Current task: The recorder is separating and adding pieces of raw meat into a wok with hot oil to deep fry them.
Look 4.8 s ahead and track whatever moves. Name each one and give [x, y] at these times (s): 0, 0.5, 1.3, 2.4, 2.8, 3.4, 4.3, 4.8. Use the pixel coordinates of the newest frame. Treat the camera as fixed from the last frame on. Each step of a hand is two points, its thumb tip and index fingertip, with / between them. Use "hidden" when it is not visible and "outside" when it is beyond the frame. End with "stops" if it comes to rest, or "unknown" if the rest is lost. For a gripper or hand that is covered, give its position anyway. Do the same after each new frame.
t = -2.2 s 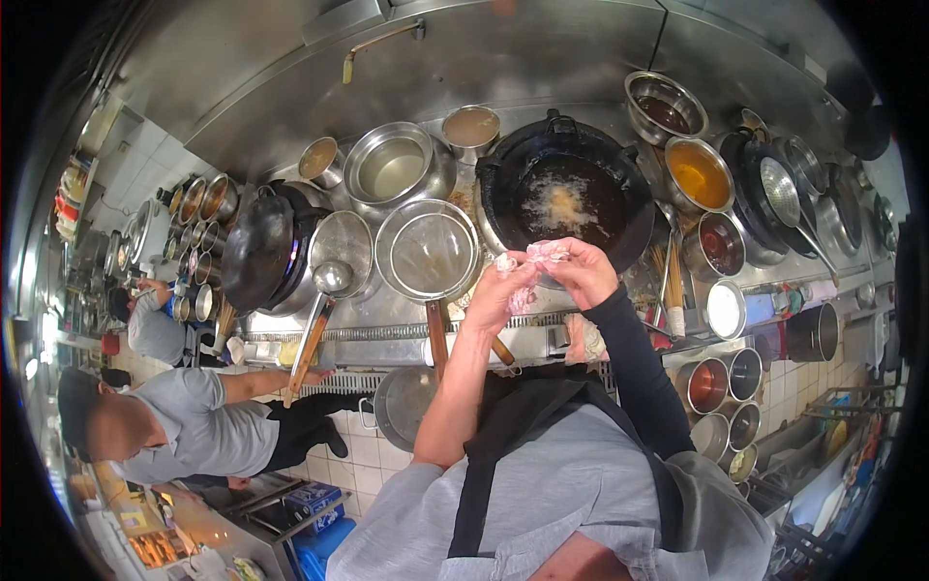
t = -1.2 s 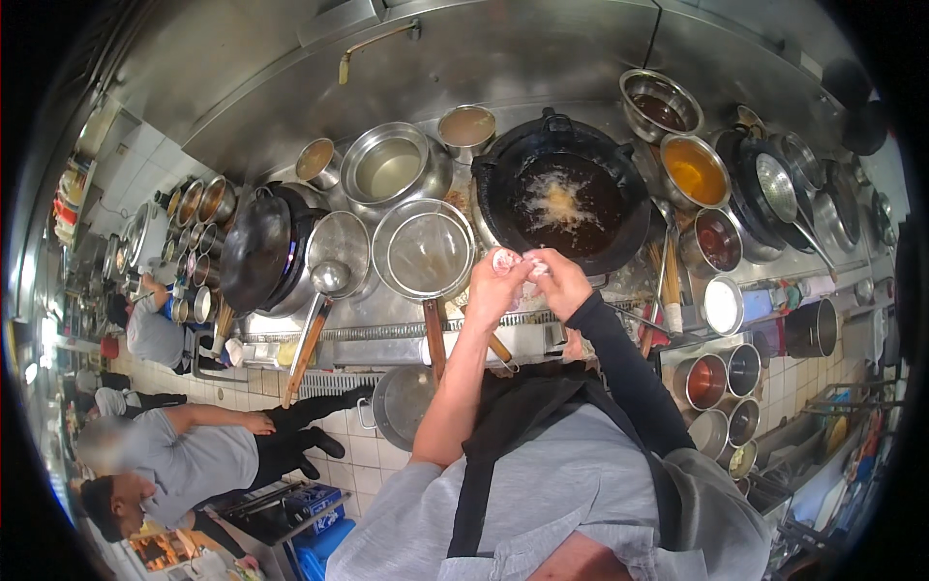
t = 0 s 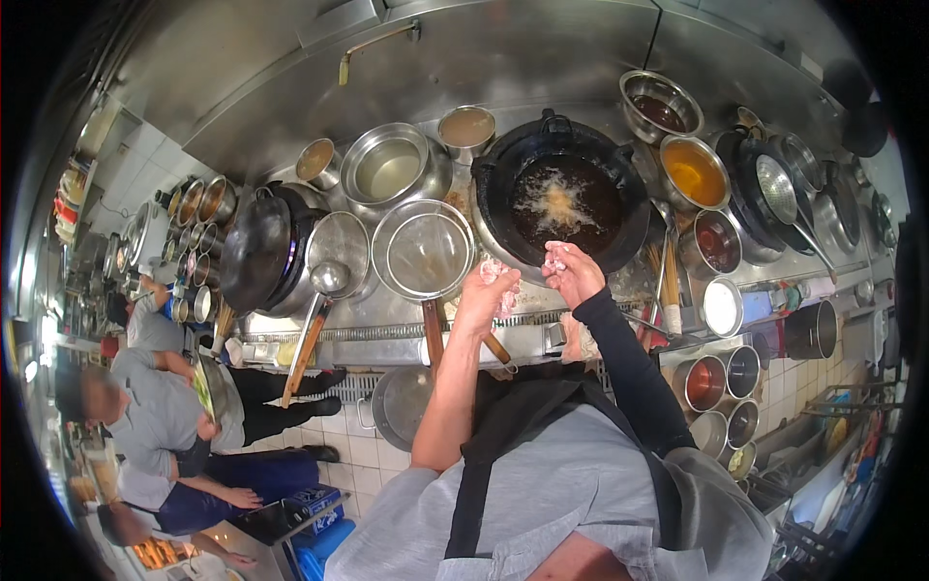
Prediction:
clump of raw pink meat: [499, 286] [505, 287] [501, 288] [502, 287] [515, 294] [513, 296] [522, 295] [527, 284]
small piece of meat: [555, 261] [560, 257] [572, 248] [609, 244] [587, 227] hidden hidden hidden
left hand: [516, 273]/[511, 273] [521, 275]/[519, 275] [516, 275]/[514, 276] [477, 257]/[509, 261] [519, 276]/[524, 272] [508, 274]/[518, 277] [516, 276]/[525, 277] [532, 277]/[535, 276]
right hand: [556, 254]/[550, 245] [554, 256]/[547, 258] [577, 228]/[567, 250] [605, 255]/[608, 239] [538, 289]/[528, 258] [541, 275]/[530, 265] [549, 278]/[540, 270] [539, 279]/[531, 271]

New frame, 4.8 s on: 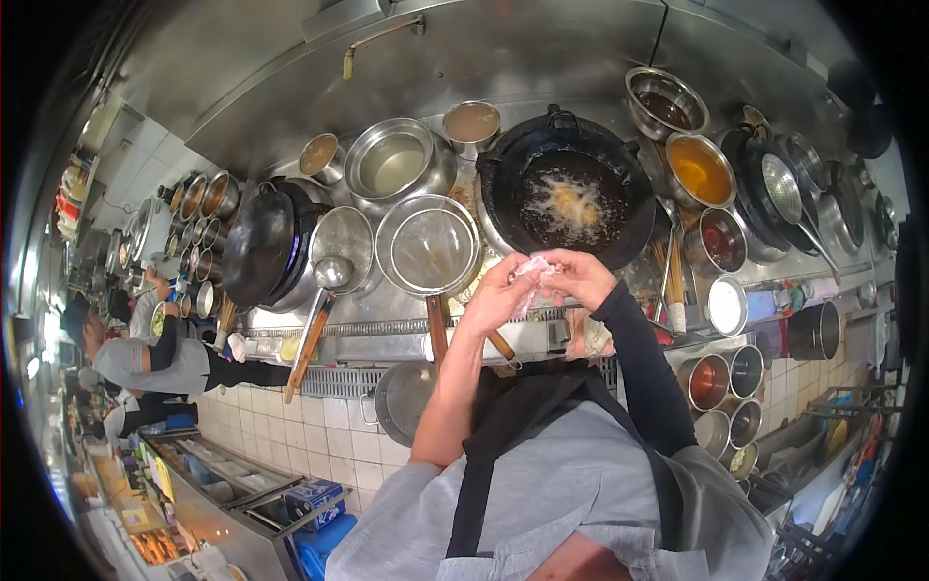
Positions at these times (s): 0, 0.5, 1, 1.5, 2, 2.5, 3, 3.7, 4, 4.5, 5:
clump of raw pink meat: [531, 280] [533, 273] [533, 266] [530, 263] [526, 269] [513, 278] [518, 287] [513, 285] [505, 289] [524, 278] [506, 285]
small piece of meat: hidden hidden hidden [550, 232] [557, 232] [568, 244] [553, 254] [566, 259] [588, 247] hidden hidden
left hand: [536, 273]/[539, 272] [534, 262]/[536, 264] [534, 269]/[528, 271] [544, 269]/[532, 255] [530, 262]/[530, 261] [517, 266]/[521, 268] [523, 271]/[528, 267] [516, 270]/[522, 265] [515, 275]/[509, 268] [535, 282]/[525, 272] [524, 283]/[518, 277]
right hand: [544, 275]/[535, 267] [547, 270]/[545, 272] [538, 266]/[539, 267] [558, 236]/[546, 232] [567, 235]/[560, 230] [567, 247]/[561, 236] [550, 256]/[544, 252] [567, 250]/[558, 252] [588, 246]/[586, 240] [538, 280]/[530, 262] [566, 254]/[559, 252]

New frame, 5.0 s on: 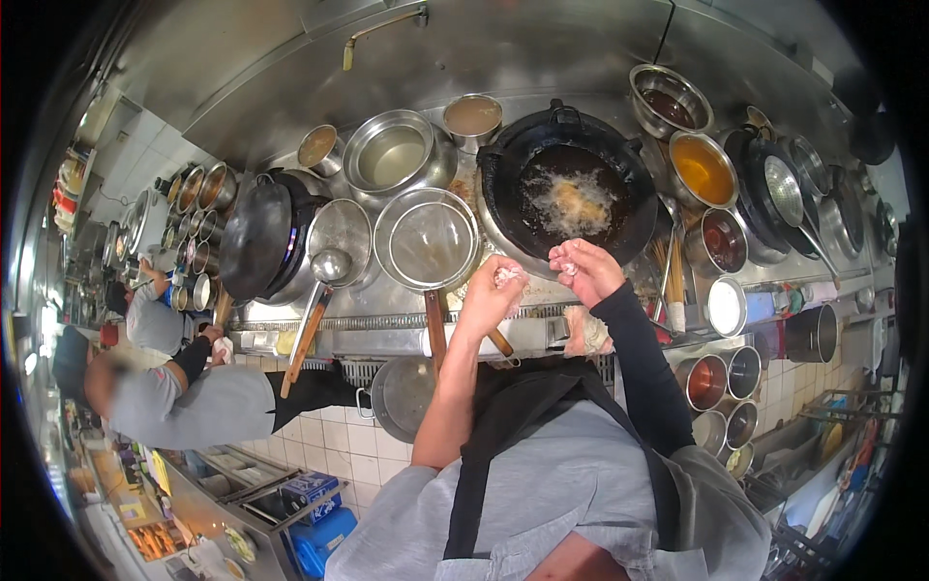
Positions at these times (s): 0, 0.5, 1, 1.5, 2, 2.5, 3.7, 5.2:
clump of raw pink meat: [507, 282] [513, 289] [520, 282] [519, 273] [526, 278] [510, 274] [515, 276] [518, 274]
small piece of meat: hidden hidden hidden hidden hidden [564, 269] [568, 238] hidden
left hand: [524, 279]/[518, 273] [502, 256]/[512, 261] [527, 279]/[522, 263] [539, 278]/[529, 262] [538, 288]/[528, 249] [528, 279]/[521, 259] [497, 257]/[507, 256] [523, 268]/[514, 262]
right hand: [568, 251]/[560, 249] [527, 277]/[524, 266] [551, 266]/[541, 266] [544, 274]/[542, 268] [531, 284]/[528, 274] [562, 265]/[555, 258] [563, 247]/[562, 229] [534, 269]/[533, 258]

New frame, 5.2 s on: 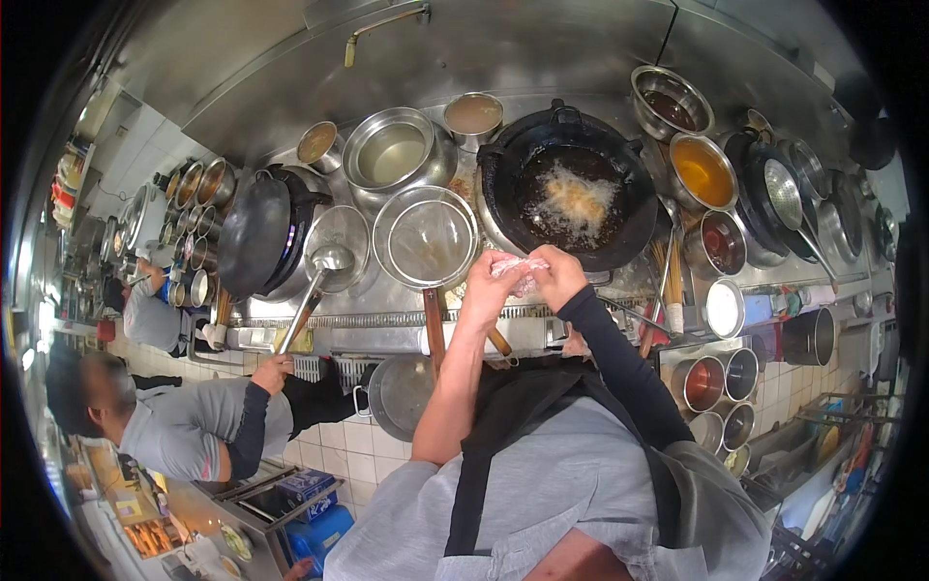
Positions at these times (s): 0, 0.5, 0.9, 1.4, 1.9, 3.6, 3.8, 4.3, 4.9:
clump of raw pink meat: [518, 273] [512, 272] [503, 271] [493, 269] [499, 271] [521, 279] [526, 277] stops
small piece of meat: hidden [551, 265] [557, 254] [560, 263] [551, 229] hidden hidden hidden hidden
left hand: [524, 267]/[514, 262] [514, 266]/[511, 256] [500, 259]/[499, 251] [494, 259]/[490, 251] [502, 268]/[497, 255] [518, 270]/[518, 257] [512, 266]/[517, 249] [523, 266]/[521, 259] [533, 268]/[524, 262]
right hand: [534, 268]/[533, 257] [561, 261]/[544, 253] [551, 259]/[549, 254] [559, 257]/[551, 253] [554, 240]/[555, 221] [532, 279]/[529, 261] [538, 270]/[528, 259] [548, 269]/[537, 258] [546, 269]/[542, 264]

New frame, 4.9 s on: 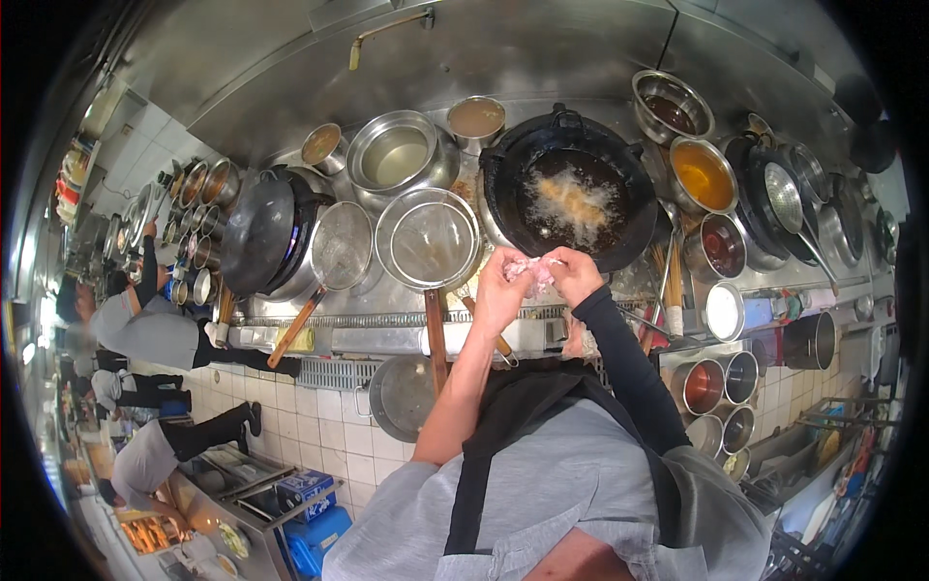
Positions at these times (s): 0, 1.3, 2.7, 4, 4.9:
clump of raw pink meat: [530, 273] [538, 262] [484, 261] [501, 275] [509, 272]
left hand: [532, 269]/[523, 264] [541, 266]/[535, 261] [496, 256]/[497, 256] [502, 262]/[504, 258] [520, 272]/[518, 259]
right hand: [545, 270]/[541, 266] [560, 247]/[555, 244] [562, 259]/[555, 249] [567, 248]/[563, 241] [526, 281]/[523, 262]

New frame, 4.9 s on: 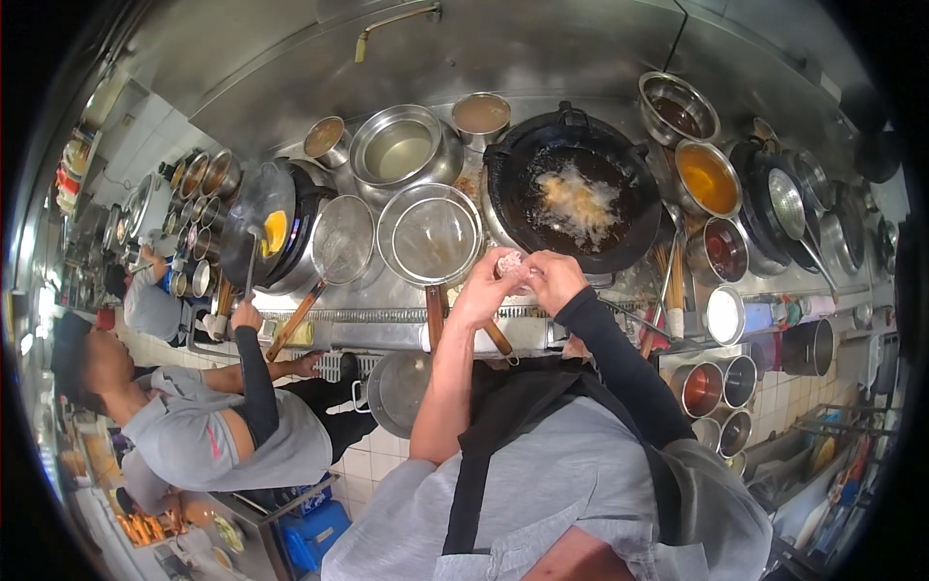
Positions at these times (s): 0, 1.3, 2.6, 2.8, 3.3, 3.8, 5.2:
clump of raw pink meat: [512, 270] [526, 276] [528, 276] [527, 280] [482, 262] [504, 268] [503, 255]
small piece of meat: hidden hidden hidden hidden [596, 242] [578, 250] [559, 252]
left hand: [524, 270]/[522, 257] [531, 278]/[525, 242] [530, 273]/[532, 265] [528, 272]/[530, 269] [488, 253]/[490, 248] [511, 259]/[510, 253] [501, 255]/[497, 240]
right hand: [529, 279]/[527, 260] [531, 276]/[529, 265] [536, 269]/[537, 262] [542, 269]/[540, 267] [592, 256]/[586, 235] [575, 251]/[569, 239] [551, 261]/[543, 251]

